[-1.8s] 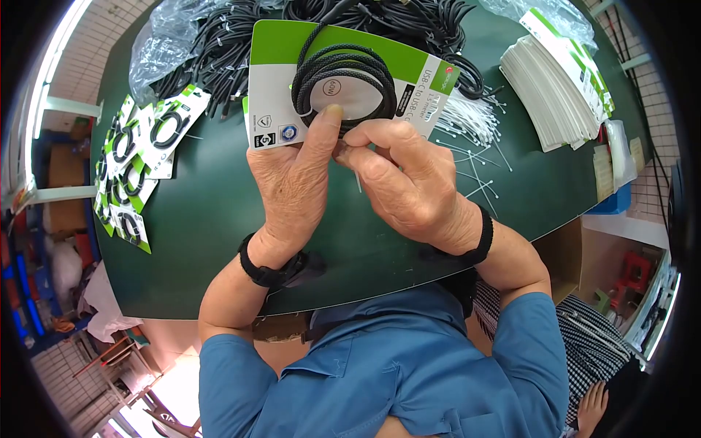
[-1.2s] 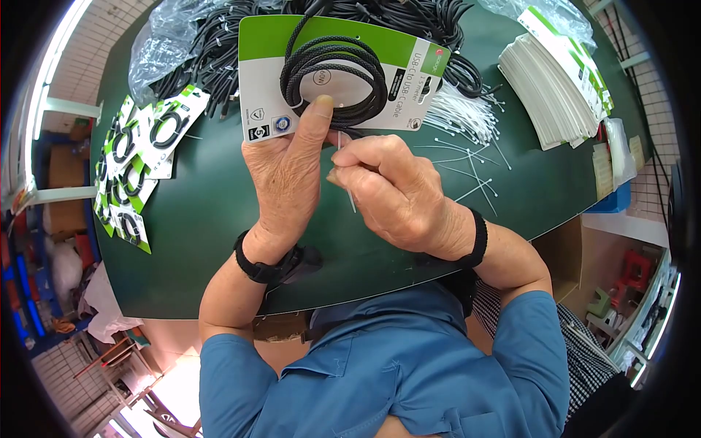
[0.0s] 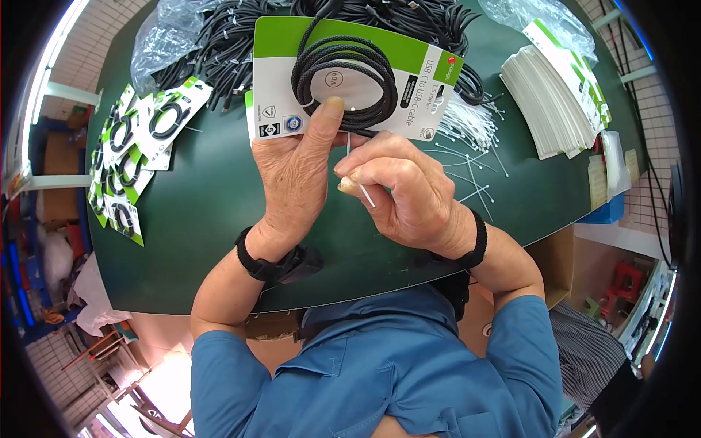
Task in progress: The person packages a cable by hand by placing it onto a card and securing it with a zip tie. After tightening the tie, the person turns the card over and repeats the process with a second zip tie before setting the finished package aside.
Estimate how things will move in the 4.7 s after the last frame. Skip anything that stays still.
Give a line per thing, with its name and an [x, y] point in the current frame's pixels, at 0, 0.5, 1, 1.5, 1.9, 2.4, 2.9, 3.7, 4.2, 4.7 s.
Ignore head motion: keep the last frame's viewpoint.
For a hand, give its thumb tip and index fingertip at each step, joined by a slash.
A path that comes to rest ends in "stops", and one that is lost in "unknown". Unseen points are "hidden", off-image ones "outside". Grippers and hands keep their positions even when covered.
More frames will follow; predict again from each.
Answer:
green and white packaging card: [353, 80] [362, 87] [357, 89] [357, 89] [354, 87] [353, 87] [360, 92] [358, 88] [392, 118] [394, 131]
coiled black USB cable: [344, 83] [356, 90] [359, 93] [361, 97] [360, 99] [361, 100] [369, 103] [355, 99] [373, 119] [395, 133]
white zip tie: [354, 175] [376, 133] [374, 108] [372, 149] [366, 154] [366, 159] [368, 157] [356, 138] [371, 161] [379, 169]
left hand: [332, 101]/[323, 72] [347, 110]/[334, 83] [355, 110]/[345, 91] [353, 114]/[341, 93] [352, 113]/[340, 92] [351, 115]/[339, 90] [359, 123]/[352, 108] [344, 110]/[336, 88] [366, 132]/[357, 98] [377, 140]/[376, 115]
right hand: [343, 178]/[358, 175] [366, 142]/[380, 133] [377, 118]/[369, 108] [378, 156]/[359, 149] [384, 156]/[372, 154] [383, 155]/[372, 150] [378, 142]/[369, 137] [407, 115]/[407, 114] [427, 153]/[418, 139] [420, 160]/[409, 146]

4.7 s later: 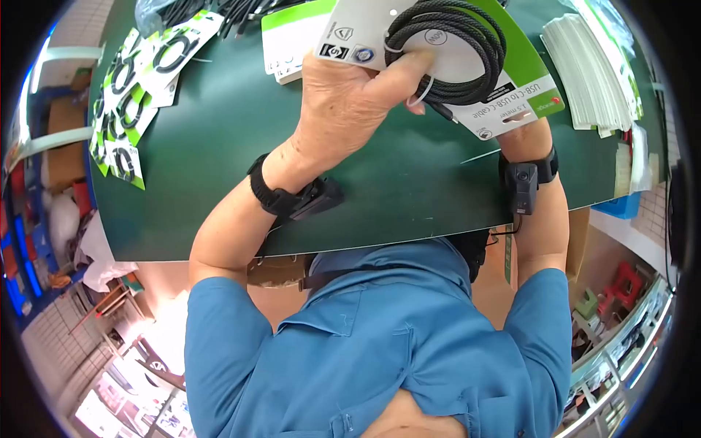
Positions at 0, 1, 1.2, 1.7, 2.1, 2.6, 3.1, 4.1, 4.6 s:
green and white packaging card: [444, 49] [412, 117] [410, 43] [412, 25] [401, 51] [401, 52] [401, 51] [411, 61] [421, 69]
coiled black USB cable: [445, 51] [422, 203] [405, 71] [386, 24] [391, 58] [392, 59] [399, 61] [400, 69] [410, 78]
white zip tie: [424, 90] [443, 63] [429, 60] [398, 55] hidden hidden hidden hidden [413, 47]
left hand: [424, 56]/[423, 30] [422, 105]/[405, 82] [411, 61]/[395, 42] [362, 5]/outside [366, 53]/[401, 15] [364, 61]/[391, 26] [368, 53]/[380, 42] [366, 60]/[380, 48] [374, 69]/[390, 57]
right hand: [457, 99]/[445, 83] [469, 45]/[471, 59] [488, 19]/[477, 29] [459, 34]/[455, 16] [431, 56]/[428, 27] [424, 53]/[436, 38] [427, 55]/[440, 47] [475, 60]/[474, 57] [475, 49]/[477, 48]

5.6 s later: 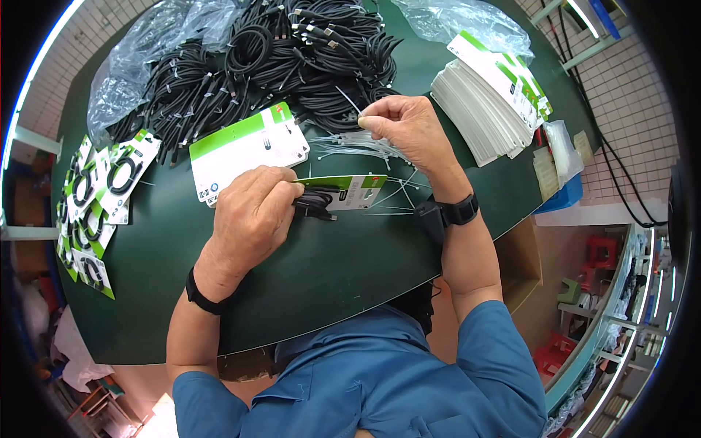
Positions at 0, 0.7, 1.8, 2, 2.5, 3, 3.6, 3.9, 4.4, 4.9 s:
white zip tie: [310, 169] [316, 169] [323, 175] [322, 174] [318, 174] [319, 175] [322, 173] [322, 175] stops
white zip tie: [355, 106] [366, 107] [350, 120] [355, 117] [344, 115] [343, 115] [343, 132] [329, 138] [318, 146] [317, 149]
left hand: [281, 200]/[291, 192] [287, 198]/[294, 191] [297, 202]/[301, 199] [297, 203]/[300, 199] [298, 207]/[300, 200] [300, 207]/[302, 200] [300, 207]/[305, 200] [300, 206]/[303, 199] stops
right hand: [363, 121]/[361, 121] [361, 113]/[355, 109] [353, 123]/[339, 115] [350, 128]/[337, 123] [345, 123]/[340, 134] [346, 123]/[345, 134] [339, 122]/[331, 121] [328, 126]/[325, 129] [316, 138]/[317, 142] [313, 143]/[314, 145]

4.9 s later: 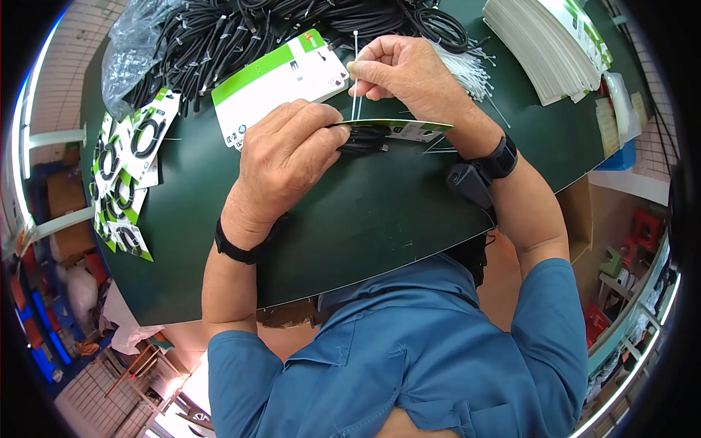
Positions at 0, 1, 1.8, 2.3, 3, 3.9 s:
coiled black USB cable: [359, 139] [360, 140] [355, 132] [361, 133] [355, 133] [343, 127]
white zip tie: [356, 74] [353, 78] [335, 129] [340, 131] hidden hidden
left hand: [338, 141]/[336, 135] [335, 145]/[337, 134] [316, 138]/[323, 125] [320, 134]/[333, 124] [310, 132]/[324, 123] [318, 118]/[319, 99]
right hand: [350, 68]/[352, 70] [347, 70]/[349, 75] [333, 95]/[327, 94] [339, 103]/[336, 99] [330, 115]/[327, 104] [358, 88]/[361, 83]

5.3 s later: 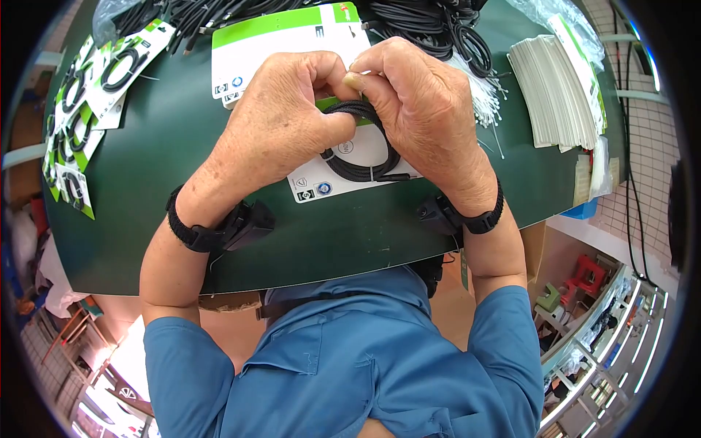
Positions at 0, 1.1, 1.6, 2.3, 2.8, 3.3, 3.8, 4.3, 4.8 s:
green and white packaging card: [361, 148] [363, 141] [362, 137] [358, 135] [353, 135] [351, 135] [353, 137] [353, 137] [353, 129]
coiled black USB cable: [359, 141] [357, 138] [353, 135] [352, 133] [348, 133] [347, 133] [350, 135] [348, 135] [346, 128]
white zip tie: [371, 174] [367, 172] [365, 168] [364, 167] [362, 170] [360, 169] [361, 171] [360, 172] [358, 164]
white zip tie: [360, 96] [383, 77] [353, 143] [365, 101] [369, 105] [371, 103] [369, 103] [360, 104] [350, 99]
left hand: [343, 119]/[345, 106] [340, 112]/[341, 101] [343, 113]/[361, 93] [329, 111]/[359, 93] [329, 109]/[360, 91] [325, 109]/[356, 90] [326, 113]/[359, 91] [327, 113]/[358, 91] [316, 106]/[350, 86]
right hand: [354, 76]/[365, 71] [368, 81]/[361, 66] [370, 135]/[350, 122] [372, 134]/[356, 117] [378, 134]/[371, 133] [378, 130]/[378, 132] [368, 127]/[382, 133] [364, 128]/[367, 131] [389, 103]/[390, 94]

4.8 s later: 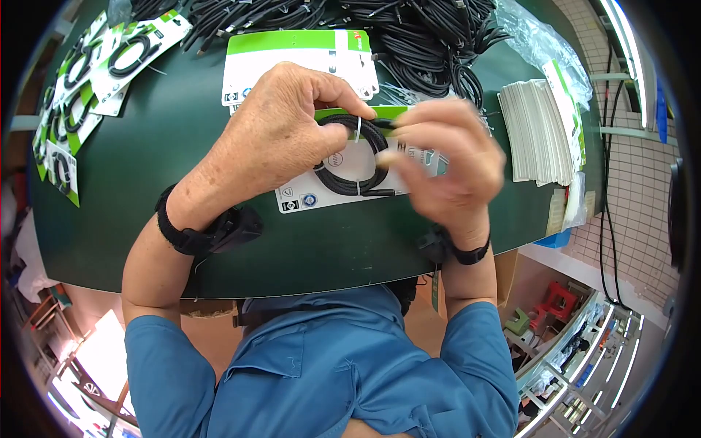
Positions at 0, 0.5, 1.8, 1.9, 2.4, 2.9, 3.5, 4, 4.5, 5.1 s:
green and white packaging card: [357, 157] [381, 152] [374, 165] [376, 163] [385, 64] [393, 85] [391, 83] [367, 110] [377, 96] [414, 74]
coiled black USB cable: [350, 154] [359, 152] [363, 169] [365, 168] [362, 87] [377, 102] [385, 98] [365, 133] [376, 115] [386, 97]
white zip tie: [358, 188] [373, 193] [363, 180] [363, 177] [395, 108] hidden hidden [402, 134] hidden hidden
white zip tie: [358, 128] [353, 118] [371, 131] [369, 131] [326, 63] [340, 71] [355, 79] hidden hidden hidden
left hand: [327, 131]/[359, 116] [335, 122]/[373, 102] [354, 171]/[377, 154] [348, 162]/[366, 150] [353, 70]/[346, 47] [358, 69]/[360, 69] [352, 65]/[347, 47] [380, 106]/[376, 87] [394, 81]/[379, 48] [374, 109]/[367, 86]
right hand: [394, 138]/[400, 132] [391, 153]/[385, 109] [381, 123]/[379, 121] [379, 123]/[376, 125] [424, 91]/[404, 75] [406, 107]/[381, 85] [424, 88]/[392, 73] [399, 108]/[364, 94] [405, 89]/[373, 82] [466, 78]/[448, 48]

